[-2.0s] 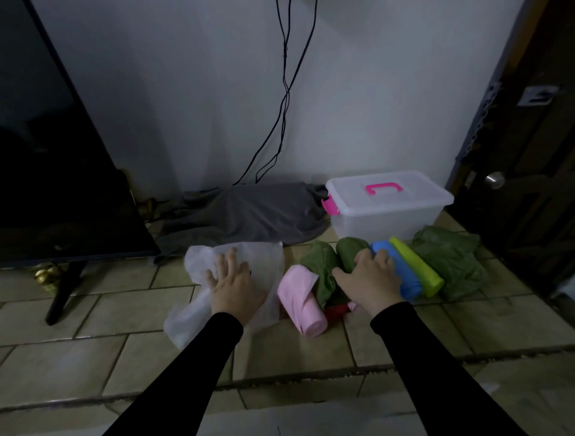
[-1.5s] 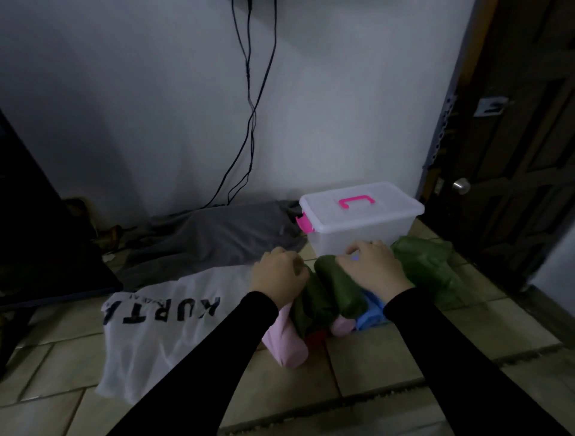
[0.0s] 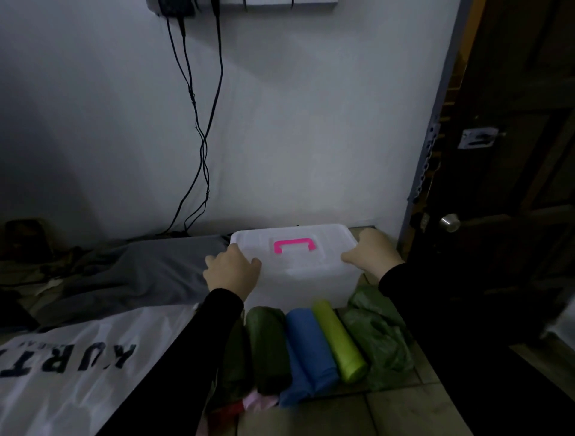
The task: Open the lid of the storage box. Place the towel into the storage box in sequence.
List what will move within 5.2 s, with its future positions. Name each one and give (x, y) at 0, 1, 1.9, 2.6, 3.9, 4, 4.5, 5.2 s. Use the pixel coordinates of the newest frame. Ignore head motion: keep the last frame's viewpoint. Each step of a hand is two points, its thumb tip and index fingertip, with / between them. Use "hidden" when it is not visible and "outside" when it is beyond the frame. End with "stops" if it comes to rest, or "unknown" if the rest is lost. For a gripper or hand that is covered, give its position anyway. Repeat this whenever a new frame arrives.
clear box lid with pink handle: (295, 248) (409, 267) (382, 252) (380, 252) (386, 258) stops
dark green rolled towel: (376, 328) (376, 328) (376, 328) (400, 319) (337, 302) (329, 296) (315, 297) (305, 264)
left hand: (254, 258)/(236, 252) (388, 287)/(392, 275) (392, 281)/(395, 281) (420, 324)/(384, 286) (353, 353)/(325, 263) (338, 346)/(311, 261) (314, 351)/(296, 278) (325, 313)/(302, 255)
right hand: (345, 257)/(352, 253) (431, 241)/(417, 250) (371, 254)/(387, 228) (380, 269)/(383, 271) (334, 268)/(333, 276) (335, 265)/(334, 272) (328, 266)/(328, 274) (298, 264)/(289, 250)

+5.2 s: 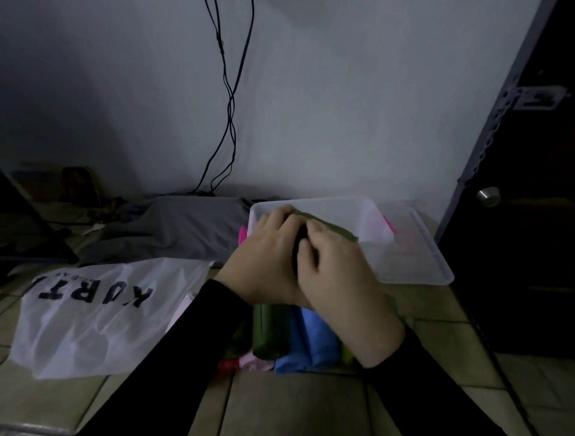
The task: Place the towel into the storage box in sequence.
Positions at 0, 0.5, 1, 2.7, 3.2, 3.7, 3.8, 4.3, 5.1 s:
dark green rolled towel: (314, 236) (331, 257) (348, 244) (288, 234) hidden hidden hidden (292, 245) (292, 245)
dark green rolled towel: (391, 334) (391, 334) (391, 334) (391, 334) (391, 334) (391, 334) (391, 334) (397, 347) (418, 294)
left hand: (328, 290)/(314, 226) (338, 298)/(353, 211) (362, 292)/(356, 188) (286, 231)/(275, 225) unknown
right hand: (303, 233)/(298, 218) (325, 213)/(310, 237) (331, 211)/(328, 226) (360, 233)/(377, 219) (370, 233)/(384, 214) (368, 234)/(381, 219) (370, 231)/(377, 221) (373, 315)/(387, 321) (408, 258)/(389, 266)

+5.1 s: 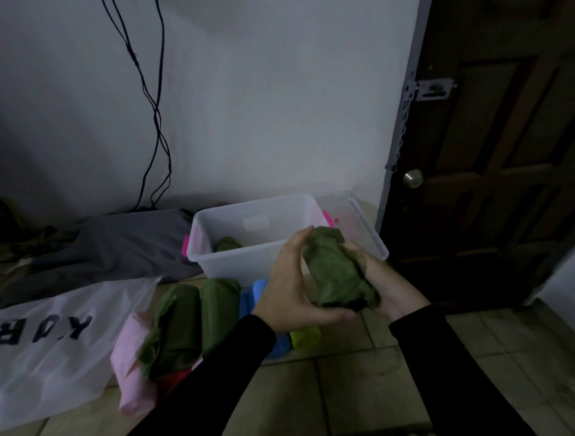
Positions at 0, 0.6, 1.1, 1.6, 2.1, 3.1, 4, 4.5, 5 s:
dark green rolled towel: (336, 270) (316, 251) (304, 241) (289, 240) (299, 215) (282, 230) (285, 205) (277, 208) (254, 232)
left hand: (350, 309)/(315, 224) (310, 301)/(303, 210) (281, 292)/(275, 219) (270, 282)/(264, 212) (279, 231)/(268, 185) (299, 265)/(283, 183) (269, 192)/(288, 206) (268, 191)/(285, 210) (257, 225)/(242, 233)
right hand: (335, 241)/(319, 250) (349, 223)/(332, 227) (343, 201)/(335, 217) (331, 209)/(328, 222) (256, 199)/(267, 168) (280, 195)/(263, 212) (289, 186)/(268, 196) (292, 181)/(285, 207) (309, 227)/(318, 202)

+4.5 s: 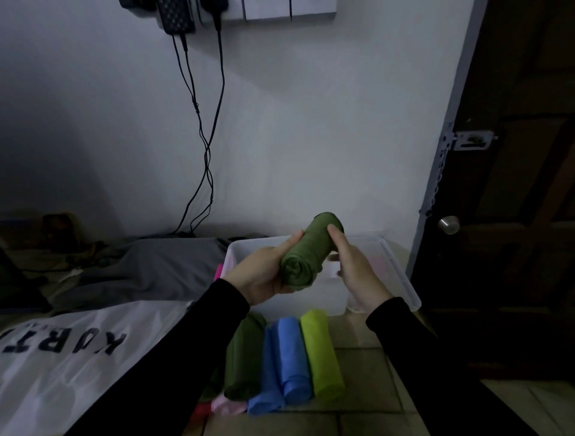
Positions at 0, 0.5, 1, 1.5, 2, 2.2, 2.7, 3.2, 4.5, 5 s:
dark green rolled towel: (311, 251) (286, 266) (286, 271) (277, 277) stops
lime green rolled towel: (322, 355) (322, 355) (322, 355) (322, 355) (326, 356) (328, 355) (337, 309) (332, 287) (315, 264) (311, 288)
left hand: (303, 233)/(318, 252) (287, 261)/(272, 267) (279, 267)/(272, 266) (278, 257)/(273, 258) (334, 399)/(321, 311) (335, 399)/(334, 310) (348, 365)/(333, 254) (329, 343)/(318, 240) (317, 308)/(302, 237) (332, 330)/(311, 243)
right hand: (326, 225)/(317, 247) (338, 268)/(349, 244) (336, 266)/(351, 240) (335, 259)/(341, 238) (322, 333)/(333, 353) (325, 328)/(323, 342) (340, 278)/(319, 285) (346, 264)/(340, 261) (290, 265)/(290, 260) (308, 258)/(290, 274)

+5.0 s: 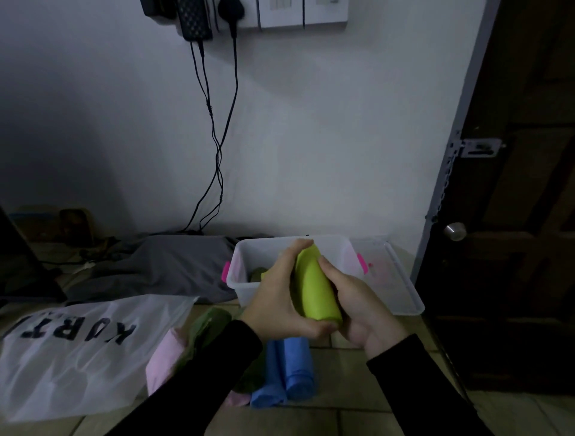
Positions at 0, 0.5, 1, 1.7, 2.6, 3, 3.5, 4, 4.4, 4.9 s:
lime green rolled towel: (315, 286) (326, 262) (334, 267) (336, 258) (302, 272) (305, 276) (306, 277) (302, 277) stops
blue rolled towel: (299, 367) (299, 367) (299, 367) (299, 367) (299, 367) (299, 367) (299, 367) (299, 367) (304, 358) (331, 327)
left hand: (334, 326)/(317, 243) (339, 320)/(331, 229) (352, 298)/(320, 229) (331, 254)/(334, 256) (304, 271)/(284, 262) (303, 275)/(292, 269) (310, 285)/(304, 283) (319, 262)/(316, 264) (310, 397)/(294, 334) (340, 371)/(337, 283)
right hand: (313, 257)/(295, 273) (312, 261)/(314, 251) (332, 243)/(317, 252) (330, 241)/(332, 241) (336, 273)/(353, 244) (336, 271)/(354, 245) (339, 274)/(355, 246) (338, 265)/(341, 237) (303, 337)/(307, 349) (326, 288)/(302, 298)

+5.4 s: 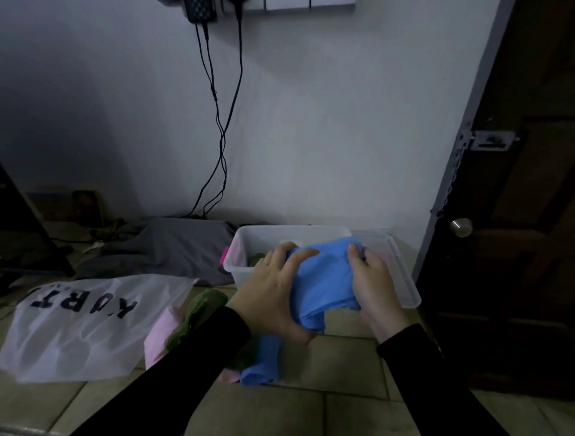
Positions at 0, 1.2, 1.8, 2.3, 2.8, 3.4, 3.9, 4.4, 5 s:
blue rolled towel: (323, 280) (235, 223) (269, 241) (308, 224) (309, 234) (318, 259) (326, 271) (323, 267) (307, 261)
left hand: (318, 334)/(316, 249) (244, 261)/(247, 220) (270, 265)/(272, 193) (300, 219)/(305, 226) (312, 223)/(306, 239) (318, 258)/(310, 253) (322, 274)/(319, 272) (320, 271)/(318, 270) (273, 331)/(285, 297)
right hand: (349, 240)/(340, 254) (224, 233)/(231, 222) (259, 203)/(244, 210) (301, 196)/(300, 206) (343, 243)/(353, 238) (345, 253)/(348, 242) (346, 252)/(352, 235) (347, 252)/(349, 243) (285, 286)/(291, 300)

